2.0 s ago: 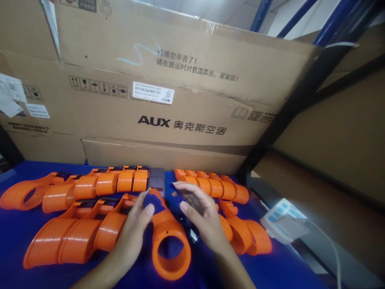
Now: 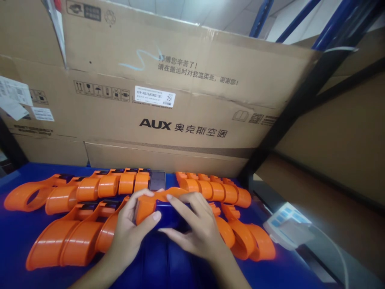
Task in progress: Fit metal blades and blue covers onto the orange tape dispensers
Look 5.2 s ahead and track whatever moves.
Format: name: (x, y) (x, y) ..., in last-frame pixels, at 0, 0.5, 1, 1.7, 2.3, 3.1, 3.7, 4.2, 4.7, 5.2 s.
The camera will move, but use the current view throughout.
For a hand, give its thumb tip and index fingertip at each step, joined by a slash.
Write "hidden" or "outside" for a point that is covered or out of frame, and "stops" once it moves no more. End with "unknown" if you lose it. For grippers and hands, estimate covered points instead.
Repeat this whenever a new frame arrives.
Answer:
orange tape dispenser: (158, 206) (160, 208) (176, 217) (158, 198) (178, 187) stops
large blue plastic cover: (171, 215) (177, 212) (176, 191) (152, 181) hidden hidden hidden hidden hidden hidden
orange tape dispenser: (188, 184) (188, 184) (188, 184) (188, 184) (188, 184) (188, 184) (188, 184) (192, 181) (184, 199) (142, 216)
left hand: (159, 209)/(150, 193) (153, 217)/(147, 189) (170, 231)/(159, 191) (152, 200)/(144, 189) (156, 200)/(156, 195) (178, 233)/(178, 237) (180, 236)/(179, 241) (177, 235)/(177, 237) (153, 197)/(155, 186) (134, 191)/(143, 191)
right hand: (164, 227)/(168, 195) (167, 224)/(175, 185) (189, 192)/(172, 185) (157, 224)/(165, 192) (176, 190)/(182, 177) (193, 189)/(189, 175) (192, 195)/(183, 176) (192, 190)/(188, 174) (167, 224)/(179, 187) (170, 205)/(164, 204)

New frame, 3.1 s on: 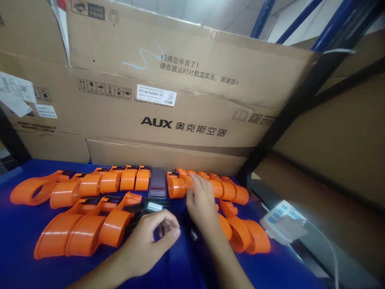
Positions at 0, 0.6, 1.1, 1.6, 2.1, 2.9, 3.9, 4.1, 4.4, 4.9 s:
orange tape dispenser: (188, 180) (188, 180) (192, 177) (184, 190) (145, 207) (140, 212) (148, 216) (150, 217) (156, 224) (156, 226)
metal blade: hidden hidden hidden hidden hidden hidden (170, 200) (175, 188) (182, 184) (179, 185)
left hand: (178, 226)/(178, 230) (180, 229)/(179, 234) (177, 228)/(178, 230) (154, 193)/(156, 182) (136, 187)/(145, 187) (140, 188)/(150, 197) unknown
right hand: (193, 185)/(189, 172) (192, 192)/(183, 174) (191, 187)/(188, 172) (168, 217)/(180, 182) (171, 200)/(165, 199) (162, 212)/(162, 216) (168, 201)/(166, 204) (177, 189)/(179, 193) (184, 184)/(188, 177) (181, 185)/(182, 185)

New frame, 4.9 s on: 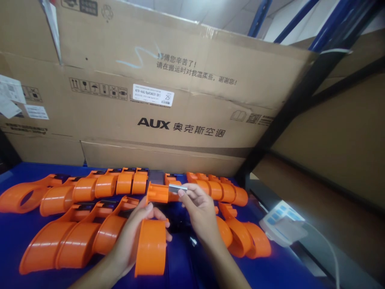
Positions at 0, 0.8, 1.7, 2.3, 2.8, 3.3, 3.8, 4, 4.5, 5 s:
orange tape dispenser: (152, 239) (152, 242) (136, 229) (137, 230) (143, 233) (143, 232) (154, 236) (156, 246) (157, 252) (138, 244)
metal blade: (177, 189) (174, 190) (144, 176) (145, 177) (150, 179) (149, 179) (153, 185) (152, 185) (151, 186) (149, 186)
black plastic blade guard: hidden hidden hidden hidden hidden hidden (177, 189) (171, 193) (166, 199) (148, 191)
left hand: (154, 201)/(162, 218) (155, 203)/(160, 220) (142, 192)/(148, 210) (142, 192)/(150, 208) (145, 194)/(155, 213) (144, 194)/(154, 212) (155, 199)/(153, 201) (159, 206)/(157, 198) (163, 213)/(159, 199) (147, 199)/(146, 206)
right hand: (179, 189)/(180, 188) (176, 192)/(172, 185) (175, 200)/(167, 194) (166, 215)/(157, 211) (168, 216)/(159, 214) (167, 211)/(160, 208) (181, 193)/(179, 186) (177, 198)/(172, 190) (173, 203)/(165, 195) (170, 205)/(164, 203)

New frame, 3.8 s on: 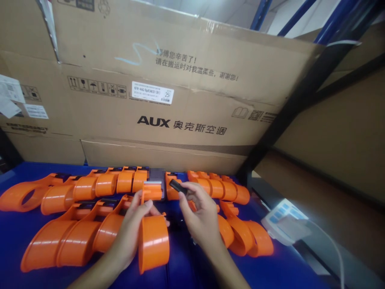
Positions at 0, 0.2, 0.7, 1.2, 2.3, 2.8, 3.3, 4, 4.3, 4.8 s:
orange tape dispenser: (154, 234) (156, 245) (158, 251) (138, 242) (149, 249) (151, 251) (154, 252) (154, 251) (155, 250) (154, 258)
metal blade: (153, 183) (152, 183) (150, 184) (149, 185) (155, 189) (158, 191) (158, 194) (156, 193) (157, 193) hidden
black plastic blade guard: (177, 187) (171, 192) (166, 197) (148, 190) (155, 194) (158, 197) stops
small blue plastic cover: hidden hidden hidden hidden (174, 200) (180, 197) (173, 202) (168, 208) (167, 206) (169, 200)
left hand: (154, 198)/(153, 199) (159, 204)/(157, 196) (163, 211)/(160, 197) (147, 198)/(146, 205) (157, 201)/(154, 199) (160, 203)/(157, 201) (160, 204)/(159, 198) (161, 203)/(158, 197) (161, 202)/(158, 196) (163, 203)/(156, 189)
right hand: (181, 192)/(179, 184) (177, 197)/(172, 188) (173, 201)/(165, 193) (170, 203)/(165, 201) (176, 198)/(175, 192) (182, 193)/(183, 203) (174, 202)/(177, 208) (170, 206)/(175, 215) (168, 207)/(174, 215) (181, 194)/(175, 186)

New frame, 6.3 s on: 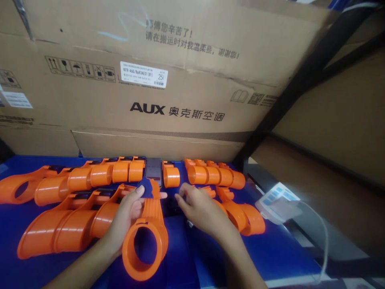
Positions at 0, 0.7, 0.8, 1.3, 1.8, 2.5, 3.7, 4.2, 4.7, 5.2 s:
orange tape dispenser: (146, 239) (161, 249) (160, 249) (151, 235) (173, 212) (170, 207) (149, 186) (168, 211) (150, 189) (192, 160)
black plastic blade guard: hidden hidden hidden hidden hidden hidden hidden (147, 183) (121, 164) hidden
small blue plastic cover: (146, 189) (163, 205) (165, 209) (141, 191) (148, 195) (146, 194) hidden hidden hidden hidden
large blue plastic cover: hidden hidden hidden (168, 194) (175, 184) (170, 188) (161, 199) (165, 189) (139, 175) hidden
left hand: (145, 185)/(163, 188) (164, 200)/(173, 195) (166, 205)/(173, 196) (143, 185)/(161, 181) (150, 192)/(147, 179) (148, 191)/(144, 176) (146, 190)/(136, 174) (150, 211)/(149, 183) (130, 178)/(132, 189) (146, 185)/(152, 181)
right hand: (177, 194)/(181, 199) (187, 197)/(182, 197) (184, 191)/(182, 192) (171, 188)/(166, 178) (175, 187)/(169, 173) (169, 193)/(165, 178) (160, 207)/(160, 178) (177, 196)/(164, 185) (159, 220)/(165, 182) (188, 165)/(202, 158)

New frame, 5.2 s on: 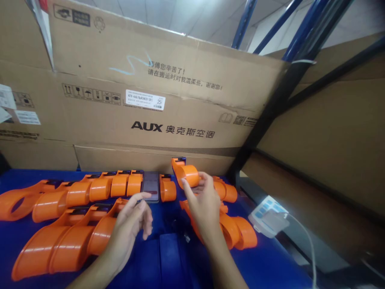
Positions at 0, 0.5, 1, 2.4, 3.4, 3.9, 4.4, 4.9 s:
orange tape dispenser: (186, 174) (183, 179) (180, 181) stops
orange tape dispenser: (194, 214) (194, 214) (194, 214) (157, 220) (151, 222) (148, 228) (150, 236) (152, 235)
metal blade: hidden hidden hidden hidden hidden (172, 217) (179, 199) (172, 199)
right hand: (183, 179)/(196, 172) (180, 176)/(190, 171) (181, 180)/(186, 178) (147, 233)/(150, 209) (180, 222)/(177, 222) (176, 210)/(177, 217) (181, 193)/(181, 201) (179, 195)/(178, 198)

